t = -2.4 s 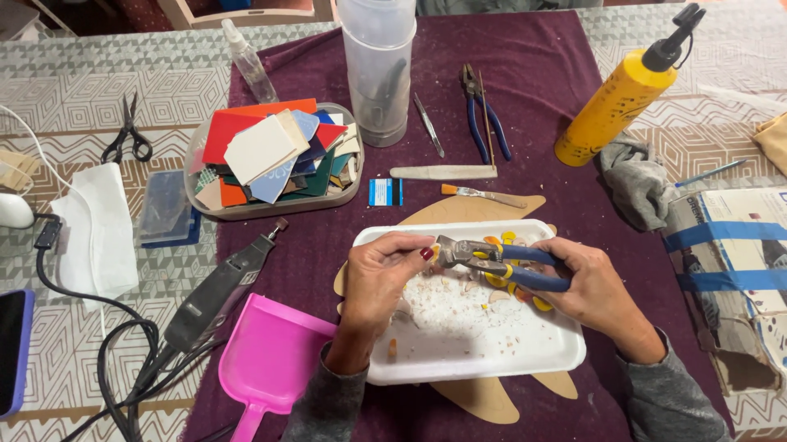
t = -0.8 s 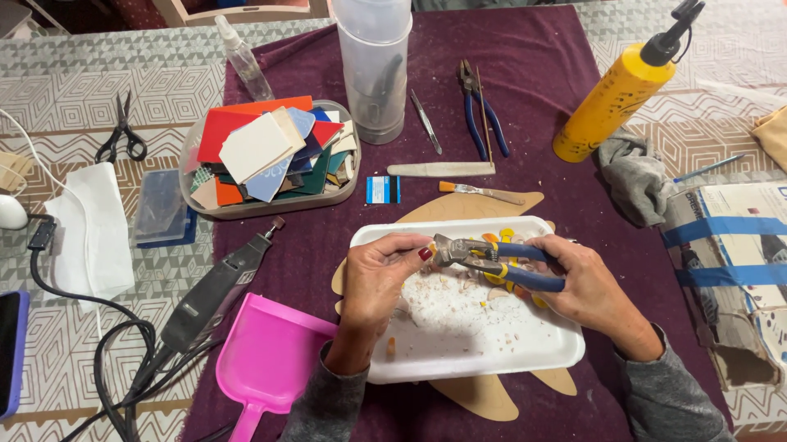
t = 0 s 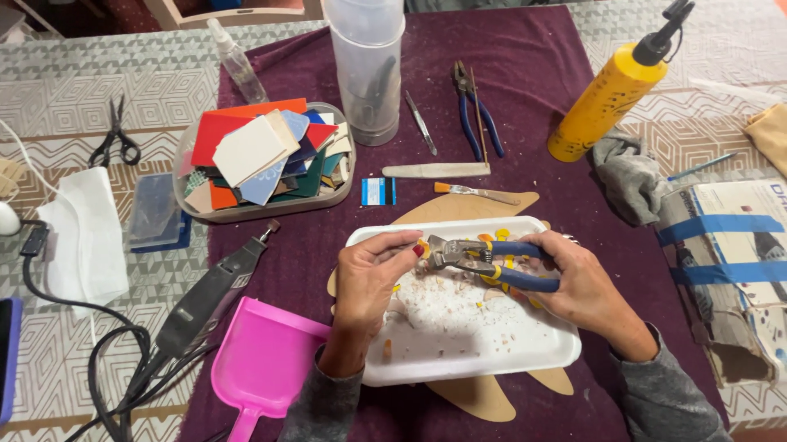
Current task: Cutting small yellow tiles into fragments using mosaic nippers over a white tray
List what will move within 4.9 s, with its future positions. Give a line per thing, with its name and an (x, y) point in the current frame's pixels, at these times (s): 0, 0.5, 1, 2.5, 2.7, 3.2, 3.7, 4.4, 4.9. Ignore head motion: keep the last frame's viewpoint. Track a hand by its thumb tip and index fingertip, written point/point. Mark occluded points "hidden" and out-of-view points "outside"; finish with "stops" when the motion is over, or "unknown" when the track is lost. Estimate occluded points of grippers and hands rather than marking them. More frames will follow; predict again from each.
left hand: (425, 249)/(420, 233) (426, 251)/(422, 235) (425, 251)/(421, 238) (418, 260)/(424, 242) (424, 258)/(432, 241) (428, 257)/(431, 244) (425, 263)/(431, 246) (426, 266)/(431, 249) (425, 254)/(425, 243)
right hand: (516, 287)/(518, 246) (517, 286)/(519, 254) (514, 290)/(522, 263) (527, 287)/(528, 248) (519, 293)/(518, 253) (513, 294)/(518, 253) (517, 295)/(516, 258) (520, 294)/(519, 270) (527, 290)/(525, 260)

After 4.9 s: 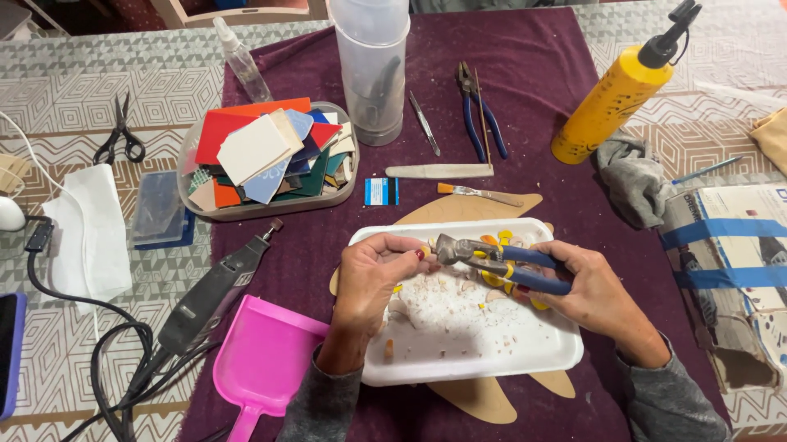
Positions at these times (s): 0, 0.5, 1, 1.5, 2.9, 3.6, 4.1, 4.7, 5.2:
small yellow tile piece: (425, 250) (432, 260) (430, 259) (427, 251) (430, 264) stops
left hand: (426, 255)/(426, 244) (430, 263)/(428, 251) (426, 265)/(427, 253) (425, 256)/(426, 245) (428, 271)/(428, 255) (427, 270)/(430, 253) (431, 275)/(434, 256) (424, 276)/(429, 258) (425, 272)/(429, 256)
right hand: (529, 292)/(527, 261) (512, 296)/(518, 261) (517, 298)/(521, 269) (518, 292)/(521, 265) (512, 296)/(513, 270) (513, 297)/(519, 257) (518, 298)/(520, 266) (525, 299)/(521, 266) (516, 301)/(514, 260)

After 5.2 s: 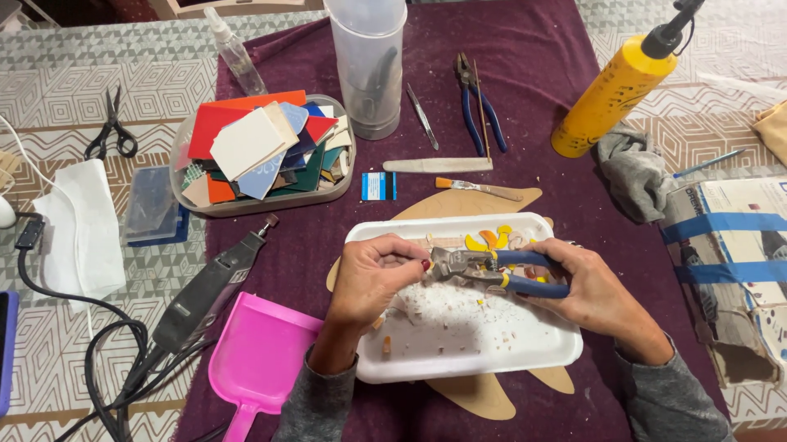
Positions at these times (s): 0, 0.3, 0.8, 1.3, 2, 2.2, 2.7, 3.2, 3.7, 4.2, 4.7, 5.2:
blue-handled mosaic nippers: (500, 269) (501, 271) (501, 271) (504, 264) (504, 265) (501, 265) (499, 267) (501, 267) (500, 266) (500, 262) (502, 265) (524, 233)
small yellow tile piece: (430, 265) (433, 267) (433, 266) (431, 254) (428, 252) (432, 256) (434, 258) (433, 256) (432, 253) stops
left hand: (423, 269)/(428, 252) (428, 268)/(429, 251) (427, 271)/(429, 254) (427, 259)/(431, 242) (426, 255)/(423, 242) (429, 257)/(428, 244) (430, 261)/(433, 247) (431, 258)/(431, 243) (430, 254)/(432, 242) (432, 253)/(433, 241) (433, 254)/(434, 243) (426, 245)/(426, 237)
right hand: (515, 297)/(513, 257) (522, 299)/(519, 261) (524, 298)/(519, 265) (527, 294)/(523, 270) (523, 296)/(520, 259) (522, 296)/(519, 260) (520, 298)/(518, 261) (522, 293)/(522, 273) (512, 294)/(517, 258) (516, 293)/(518, 255) (522, 288)/(525, 274) (537, 268)/(539, 250)

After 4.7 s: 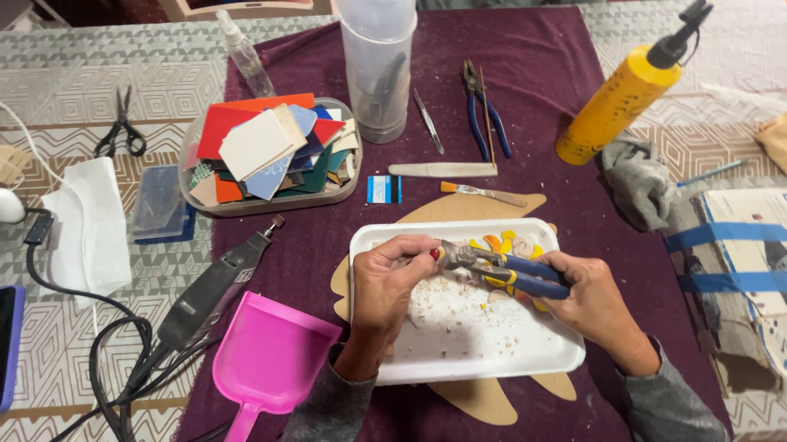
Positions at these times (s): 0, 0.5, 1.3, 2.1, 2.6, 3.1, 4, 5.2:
blue-handled mosaic nippers: (505, 268) (528, 236) (530, 235) (519, 246) (504, 273) (505, 275) (514, 259) (512, 272)
small yellow tile piece: (440, 252) (434, 250) (443, 257) (428, 250) (435, 263) (437, 267) (439, 254) (446, 268)
left hand: (437, 257)/(438, 246) (430, 247)/(430, 239) (444, 272)/(435, 242) (426, 252)/(432, 236) (434, 257)/(436, 249) (438, 262)/(437, 252) (437, 256)/(433, 243) (439, 269)/(444, 257)
right hand: (525, 292)/(528, 277) (540, 271)/(542, 253) (537, 267)/(543, 255) (533, 283)/(535, 259) (515, 300)/(516, 266) (515, 302)/(517, 268) (529, 290)/(530, 262) (526, 298)/(523, 258)

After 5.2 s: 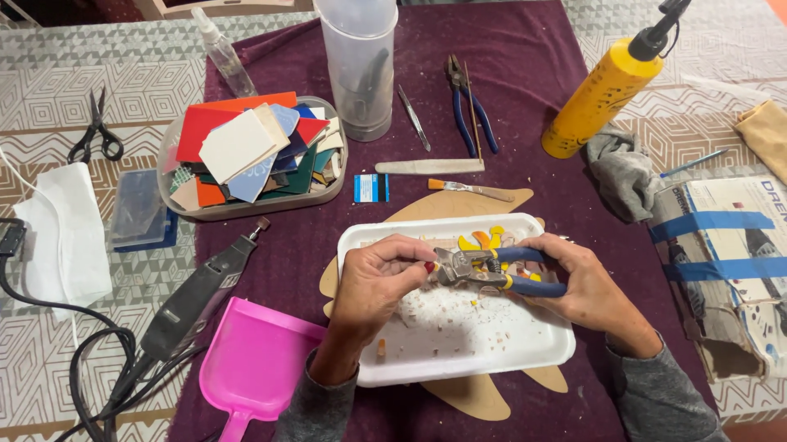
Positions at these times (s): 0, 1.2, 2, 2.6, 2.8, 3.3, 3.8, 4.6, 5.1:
blue-handled mosaic nippers: (503, 269) (502, 273) (503, 266) (501, 265) (501, 266) (499, 269) (498, 269) (500, 274) (511, 251)
small yellow tile piece: (437, 266) (435, 268) (421, 254) (417, 252) (421, 251) (432, 262) (433, 264) (434, 269) (429, 257)
left hand: (430, 268)/(435, 255) (429, 273)/(434, 257) (421, 259)/(418, 243) (423, 257)/(413, 245) (421, 254)/(418, 243) (428, 264)/(425, 252) (429, 270)/(429, 257) (430, 272)/(429, 262) (421, 252)/(425, 248)
right hand: (517, 295)/(513, 255) (518, 295)/(515, 273) (518, 293)/(516, 264) (516, 294)/(516, 264) (516, 294)/(515, 262) (516, 296)/(514, 258) (511, 297)/(513, 260) (522, 293)/(517, 274) (529, 285)/(525, 257)

